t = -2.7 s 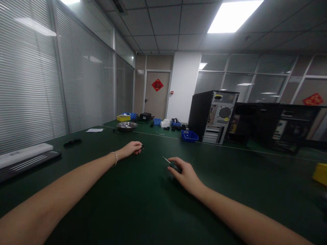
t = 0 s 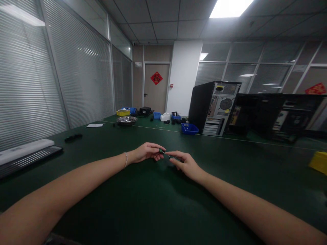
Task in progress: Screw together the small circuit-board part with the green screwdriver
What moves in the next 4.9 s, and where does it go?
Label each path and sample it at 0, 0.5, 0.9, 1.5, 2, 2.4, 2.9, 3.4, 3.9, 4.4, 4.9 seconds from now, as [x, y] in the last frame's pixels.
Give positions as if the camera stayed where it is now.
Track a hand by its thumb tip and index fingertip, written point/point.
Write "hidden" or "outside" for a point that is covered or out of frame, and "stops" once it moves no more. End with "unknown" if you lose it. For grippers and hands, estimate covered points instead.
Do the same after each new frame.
small black plastic housing: [162, 152] [162, 153] [162, 154] [161, 148] [160, 145] [163, 151] stops

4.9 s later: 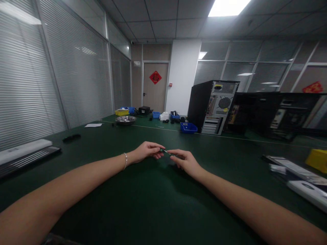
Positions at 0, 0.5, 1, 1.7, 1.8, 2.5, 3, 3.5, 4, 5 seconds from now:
green screwdriver: [175, 156] [175, 157] [175, 156] [175, 156] [175, 156] [175, 156] [175, 157] [175, 155] [176, 156] [175, 171]
small green circuit board: hidden hidden hidden hidden hidden hidden hidden hidden [155, 161] [163, 159]
left hand: [160, 150]/[165, 149] [160, 150]/[165, 149] [160, 149]/[161, 146] [161, 152]/[164, 148] [162, 153]/[165, 149] [161, 149]/[164, 148] [161, 149]/[164, 149] [159, 152]/[162, 151] [159, 157]/[160, 155] [163, 152]/[165, 149]
right hand: [171, 158]/[167, 152] [171, 159]/[166, 153] [171, 157]/[167, 152] [171, 157]/[167, 151] [171, 157]/[167, 151] [170, 159]/[166, 153] [170, 159]/[166, 153] [171, 156]/[167, 151] [171, 158]/[167, 152] [173, 181]/[169, 175]

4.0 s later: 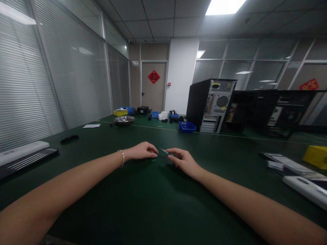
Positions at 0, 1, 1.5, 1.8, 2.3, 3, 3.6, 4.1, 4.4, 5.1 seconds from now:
green screwdriver: [174, 155] [173, 169] [176, 154] [175, 154] [174, 156] [177, 154] [174, 156] [173, 157] [176, 152] [174, 156]
small black plastic housing: [156, 152] [161, 154] [161, 155] [162, 156] [163, 159] [162, 157] [162, 160] [165, 158] [158, 143] [135, 132]
small green circuit board: [154, 161] [162, 158] [166, 157] [167, 158] [165, 160] [167, 155] [164, 160] hidden hidden hidden
left hand: [157, 157]/[159, 155] [161, 152]/[163, 148] [163, 153]/[165, 150] [164, 155]/[166, 152] [165, 157]/[168, 154] [164, 154]/[167, 152] [166, 156]/[168, 154] [166, 163]/[169, 154] [157, 146]/[160, 140] [135, 134]/[137, 131]
right hand: [169, 157]/[165, 152] [171, 180]/[167, 175] [170, 158]/[168, 156] [168, 160]/[169, 158] [168, 161]/[167, 158] [169, 157]/[170, 156] [168, 159]/[167, 157] [168, 160]/[167, 156] [171, 156]/[170, 151] [170, 159]/[167, 155]

